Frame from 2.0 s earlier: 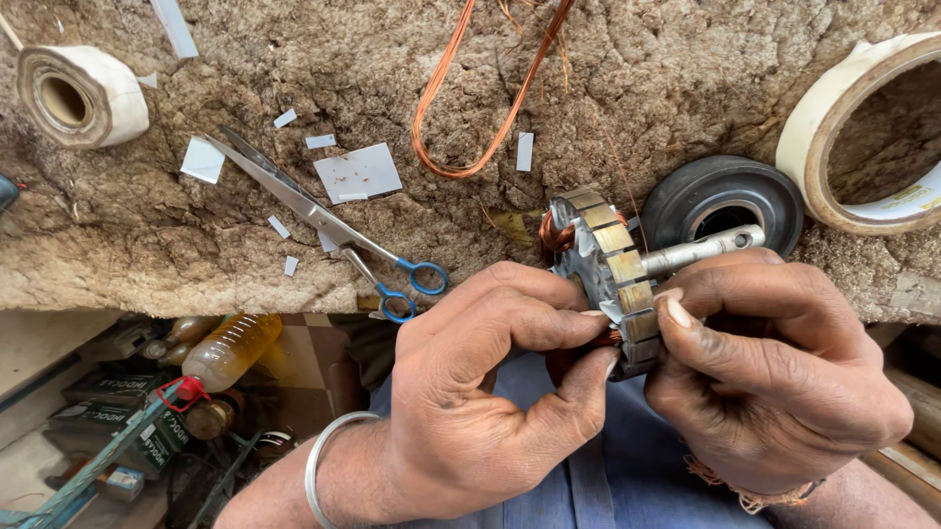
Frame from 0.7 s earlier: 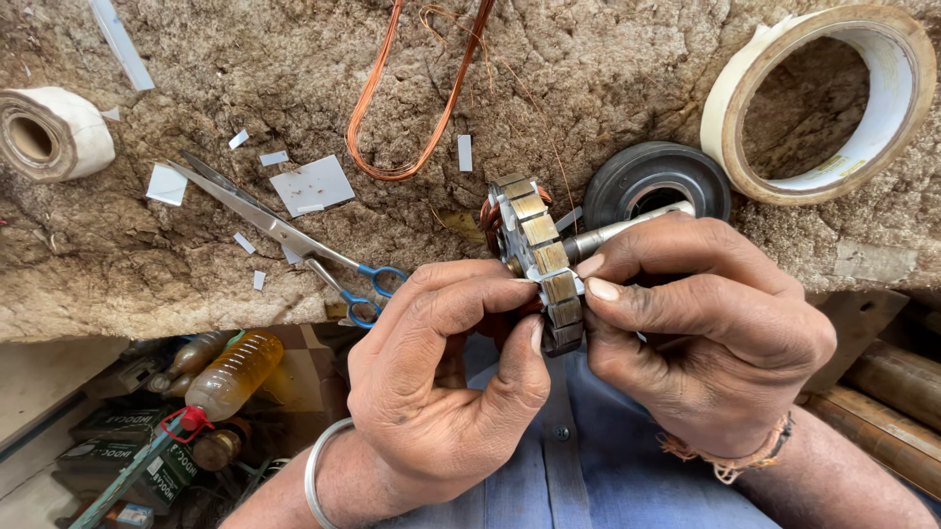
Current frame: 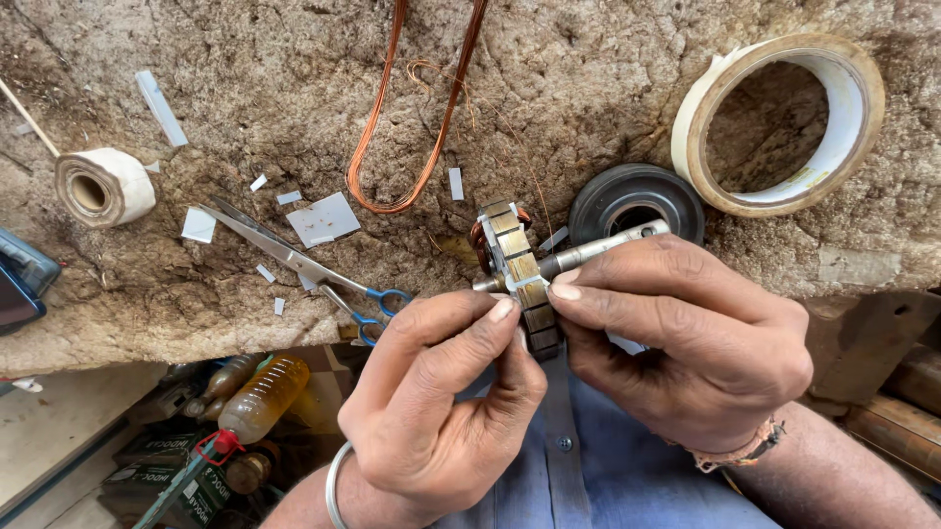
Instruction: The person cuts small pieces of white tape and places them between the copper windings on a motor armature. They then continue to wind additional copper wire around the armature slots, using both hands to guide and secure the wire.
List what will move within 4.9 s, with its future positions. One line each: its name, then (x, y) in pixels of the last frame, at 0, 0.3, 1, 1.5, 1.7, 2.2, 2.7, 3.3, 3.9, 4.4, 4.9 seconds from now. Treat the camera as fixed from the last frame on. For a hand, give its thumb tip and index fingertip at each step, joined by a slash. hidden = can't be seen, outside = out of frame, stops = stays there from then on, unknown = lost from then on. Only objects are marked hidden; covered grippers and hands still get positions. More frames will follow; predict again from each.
motor armature with shaft: (519, 276) (521, 276) (523, 282) (524, 276) (523, 276) (527, 321) (527, 321) (527, 321) (526, 282) (535, 312) (522, 267)
left hand: (529, 322)/(501, 302) (523, 314)/(506, 296) (514, 306)/(501, 303) (512, 316)/(494, 333) (515, 315)/(495, 329) (327, 353)/(414, 293) (215, 352)/(381, 226) (208, 446)/(387, 257) (558, 374)/(497, 185) (528, 288)/(523, 250) (472, 256)/(515, 199)
right hand: (561, 314)/(572, 281) (545, 319)/(570, 296) (561, 306)/(566, 277) (564, 305)/(585, 297) (558, 306)/(578, 298) (862, 198)/(712, 157) outside (905, 257)/(714, 36) (646, 277)/(663, 226) (629, 319)/(746, 171) (619, 319)/(722, 176)

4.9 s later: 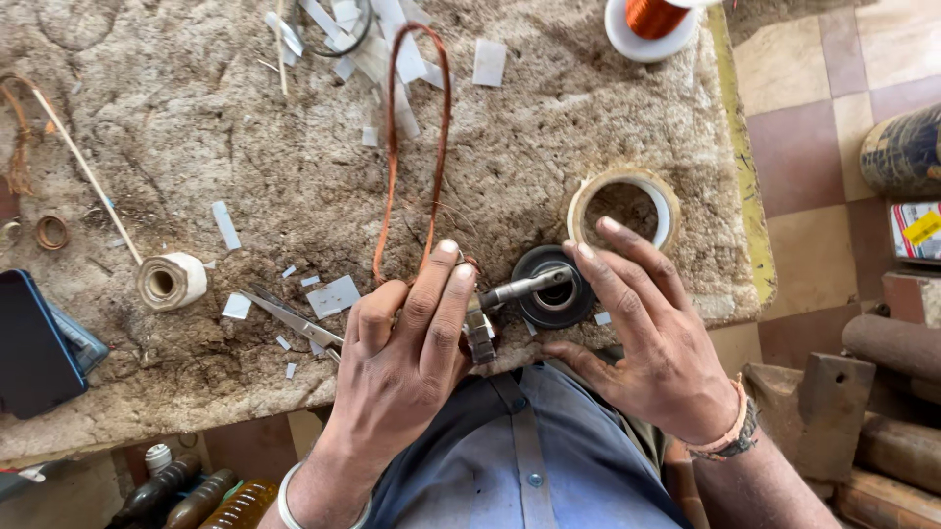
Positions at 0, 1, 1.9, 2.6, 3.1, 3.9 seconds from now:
motor armature with shaft: (476, 317) (472, 301) (469, 294) (461, 290) stops
copper wire coil loop: (416, 154) (402, 150) (510, 152) (532, 209) (520, 237) (479, 217)
left hand: (443, 317)/(465, 268) (389, 242)/(360, 218) (348, 221)/(335, 176) (401, 259)/(405, 225) (400, 304)/(382, 251) (376, 289)/(359, 259)
right hand: (547, 351)/(577, 246) (524, 314)/(492, 269) (521, 306)/(491, 274) (808, 256)/(829, 185) (572, 224)/(527, 180) (539, 200)/(501, 143)

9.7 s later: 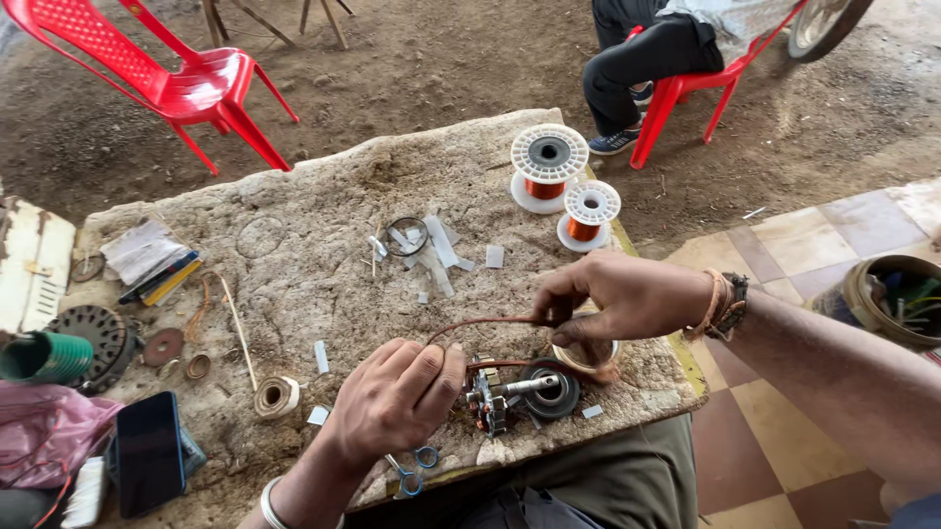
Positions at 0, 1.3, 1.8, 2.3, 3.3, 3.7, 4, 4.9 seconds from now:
copper wire coil loop: (515, 342) (515, 375) (511, 366) (528, 395) (506, 352) (507, 365) (498, 376) (488, 364)
left hand: (452, 357)/(461, 348) (416, 373)/(432, 395) (385, 335)/(412, 364) (425, 326)/(442, 357) (398, 322)/(417, 346) (389, 340)/(409, 366) (377, 350)/(388, 391) (389, 334)/(409, 360)
right hand: (561, 342)/(530, 323) (616, 401)/(585, 380) (613, 391)/(587, 378) (610, 454)/(627, 434) (581, 406)/(571, 360) (605, 396)/(579, 380) (592, 397)/(572, 373) (522, 412)/(509, 360)

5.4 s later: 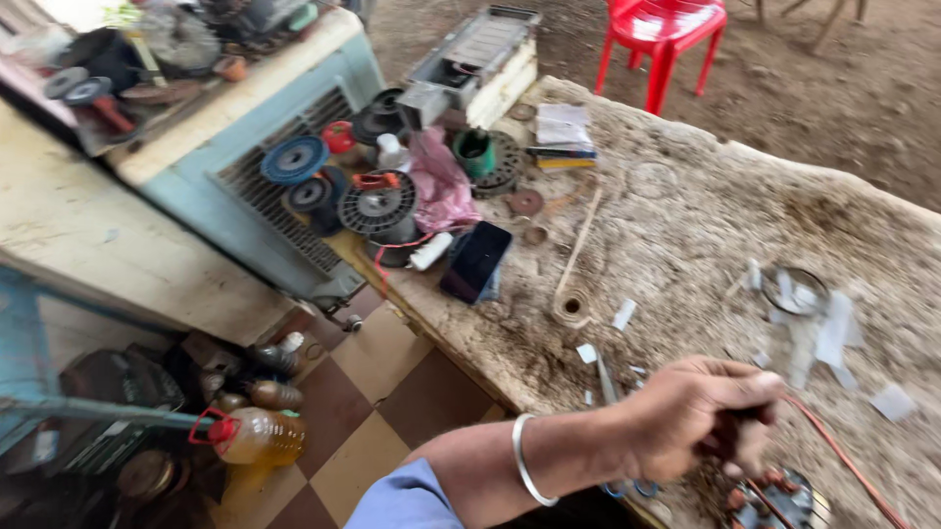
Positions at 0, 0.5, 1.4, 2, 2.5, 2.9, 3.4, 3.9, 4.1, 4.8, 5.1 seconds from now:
motor armature with shaft: (779, 503) (779, 503) (779, 503) (779, 503) (779, 503) (779, 503) outside outside outside outside outside
copper wire coil loop: (816, 463) (831, 497) (797, 477) (767, 457) (776, 465) (761, 464) (751, 458) (765, 464) (760, 461) (745, 446) (756, 443)
left hand: (767, 384)/(765, 418) (747, 361)/(739, 393) (724, 352)/(736, 397) (690, 343)/(710, 384) (689, 355)/(697, 402) (682, 354)/(692, 388) outside outside outside outside outside

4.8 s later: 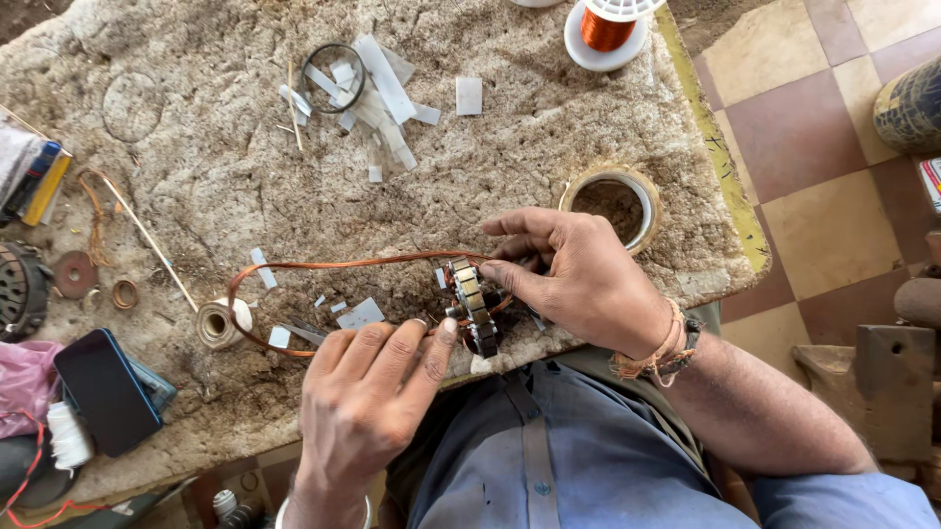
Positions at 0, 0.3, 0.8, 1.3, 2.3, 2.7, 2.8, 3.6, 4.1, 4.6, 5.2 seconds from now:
copper wire coil loop: (368, 294) (367, 285) (374, 276) (373, 279) (385, 282) (380, 307) (379, 311) (362, 335) (368, 347) (375, 361) (383, 372)
left hand: (435, 352)/(447, 321) (461, 349)/(452, 316) (410, 262)/(436, 216) (427, 257)/(430, 255) (453, 270)/(459, 239) (444, 291)/(437, 275) (442, 295)/(429, 285) (458, 324)/(434, 291) (461, 338)/(457, 303) (472, 343)/(464, 315) (480, 350)/(464, 325)
right hand: (490, 273)/(485, 231) (493, 266)/(482, 238) (500, 271)/(489, 238) (502, 273)/(495, 237) (499, 282)/(488, 238) (502, 289)/(497, 252) (503, 293)/(495, 257) (498, 300)/(492, 276) (498, 315)/(495, 296) (505, 327)/(498, 306) (509, 331)/(499, 311)

